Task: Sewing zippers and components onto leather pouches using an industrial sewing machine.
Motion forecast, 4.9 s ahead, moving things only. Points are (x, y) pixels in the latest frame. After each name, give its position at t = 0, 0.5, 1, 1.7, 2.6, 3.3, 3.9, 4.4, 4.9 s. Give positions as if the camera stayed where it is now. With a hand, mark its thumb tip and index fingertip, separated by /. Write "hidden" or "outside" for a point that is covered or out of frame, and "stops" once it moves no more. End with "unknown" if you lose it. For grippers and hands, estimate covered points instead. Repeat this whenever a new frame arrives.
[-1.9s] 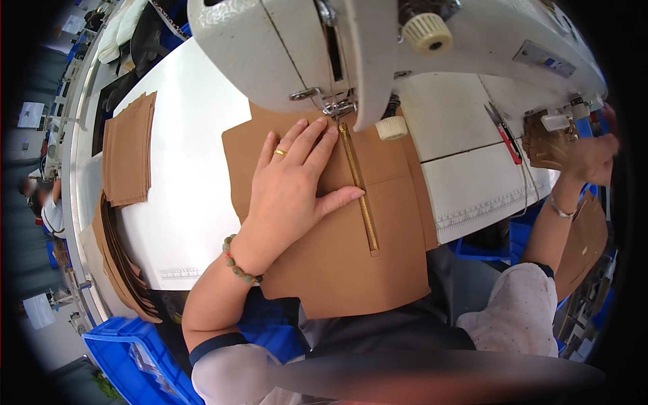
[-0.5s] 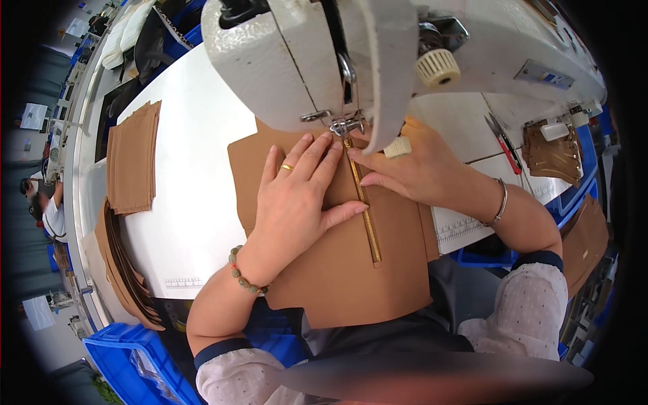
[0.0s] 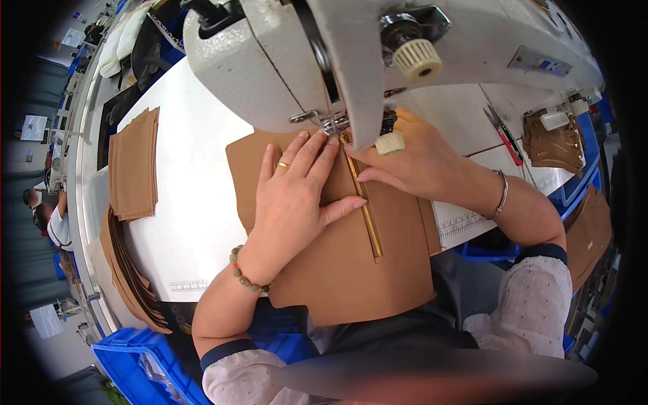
left hand: (360, 202)/(327, 142) (374, 287)/(354, 219) (307, 269)/(308, 237) (345, 286)/(347, 258) (363, 293)/(371, 263) (387, 312)/(371, 264) (364, 267)/(363, 246) (364, 242)/(352, 174) (366, 244)/(353, 176)
right hand: (365, 180)/(361, 154) (384, 190)/(376, 161) (412, 250)/(419, 243) (396, 269)/(390, 262) (420, 275)/(390, 267) (431, 263)/(431, 254) (394, 273)/(386, 255) (372, 183)/(373, 173) (366, 162)/(363, 152)

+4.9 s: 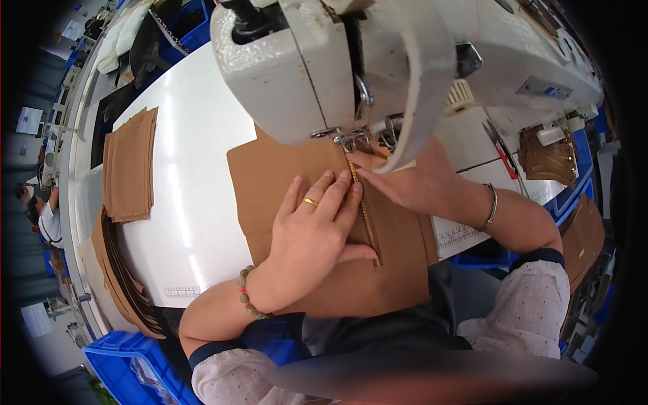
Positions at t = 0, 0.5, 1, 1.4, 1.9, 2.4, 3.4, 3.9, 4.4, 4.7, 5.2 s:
brown leather pouch panel with gold zipper: (336, 211) (336, 211) (336, 210) (336, 210) (337, 212) (334, 208) (333, 204) (334, 201) (332, 195) (330, 170) (327, 152)
left hand: (365, 254)/(354, 186) (364, 254)/(355, 186) (363, 253)/(354, 186) (366, 254)/(340, 170) (364, 252)/(341, 169) (367, 248)/(340, 163) (363, 239)/(336, 155) (363, 237)/(334, 150) (362, 255)/(345, 194) (355, 232)/(338, 168) (352, 218)/(335, 152)
right hand: (368, 173)/(365, 163) (373, 183)/(363, 166) (372, 184)/(374, 173) (362, 195)/(361, 166) (361, 199)/(365, 168) (358, 196)/(363, 163) (357, 186)/(361, 155) (364, 177)/(377, 155) (381, 241)/(368, 193) (373, 223)/(355, 172) (363, 208)/(358, 166)

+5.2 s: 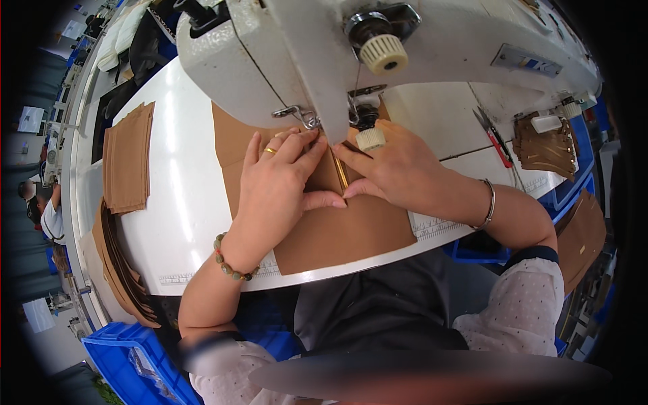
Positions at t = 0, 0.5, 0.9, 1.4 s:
brown leather pouch panel with gold zipper: (314, 140) (309, 137) (306, 124) (304, 117)
left hand: (339, 205)/(321, 140) (345, 221)/(330, 170) (338, 202)/(326, 154) (337, 221)/(324, 158)
right hand: (351, 196)/(344, 153) (367, 220)/(351, 176) (359, 207)/(343, 160) (354, 184)/(353, 147)

